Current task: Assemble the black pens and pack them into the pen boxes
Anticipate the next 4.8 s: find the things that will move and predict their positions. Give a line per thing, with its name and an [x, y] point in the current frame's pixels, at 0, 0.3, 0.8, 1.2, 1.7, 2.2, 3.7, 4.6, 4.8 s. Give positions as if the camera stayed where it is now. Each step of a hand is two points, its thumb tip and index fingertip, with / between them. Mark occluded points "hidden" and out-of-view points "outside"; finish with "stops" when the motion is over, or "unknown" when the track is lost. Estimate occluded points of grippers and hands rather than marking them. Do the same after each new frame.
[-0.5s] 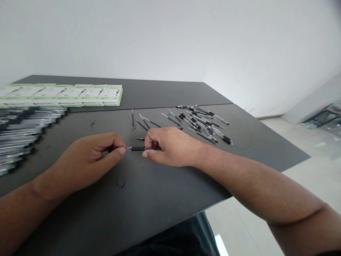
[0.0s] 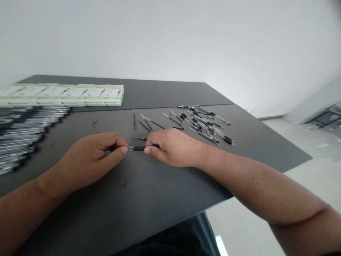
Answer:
left hand: [124, 148]/[121, 155] [124, 149]/[120, 155] [125, 149]/[122, 154] [125, 149]/[123, 155] [127, 150]/[125, 156] [128, 150]/[127, 155] [128, 151]/[129, 155] stops
right hand: [143, 152]/[149, 154] [144, 151]/[149, 153] [144, 152]/[148, 152] [144, 153]/[149, 152] [146, 153]/[151, 154] [148, 151]/[150, 153] [150, 149]/[151, 150] [150, 151]/[153, 152] [150, 152]/[152, 151]

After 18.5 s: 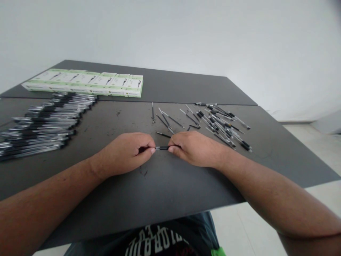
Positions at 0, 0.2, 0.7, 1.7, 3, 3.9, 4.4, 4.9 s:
black gel pen with rubber grip: [166, 148] [166, 147] [166, 148] [165, 148] [208, 90] [189, 106] [177, 125] [175, 130]
small silver pen tip: hidden hidden hidden hidden hidden [166, 115] [156, 123] [159, 124]
left hand: [151, 149]/[151, 154] [151, 149]/[151, 153] [152, 148]/[151, 153] [151, 150]/[150, 154] [189, 112]/[187, 107] [168, 118]/[166, 115] [161, 122]/[156, 122] [162, 125]/[158, 124]
right hand: [169, 150]/[171, 152] [168, 152]/[169, 151] [169, 150]/[170, 152] [168, 152]/[169, 153] [207, 93]/[206, 97] [189, 109]/[190, 113] [177, 129]/[178, 131] [176, 134]/[177, 134]

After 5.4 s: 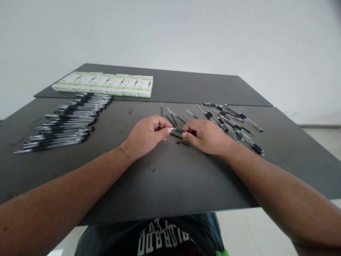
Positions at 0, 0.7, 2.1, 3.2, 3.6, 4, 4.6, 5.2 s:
small silver pen tip: [172, 129] [174, 132] [174, 134] [176, 136] [175, 137] [175, 137] [174, 134] [173, 134]
left hand: [172, 130]/[170, 129] [172, 131]/[172, 132] [172, 135]/[172, 135] [173, 137]/[174, 138] [172, 137]/[173, 138] [172, 137]/[172, 139] [171, 135]/[171, 136] [170, 135]/[170, 136]

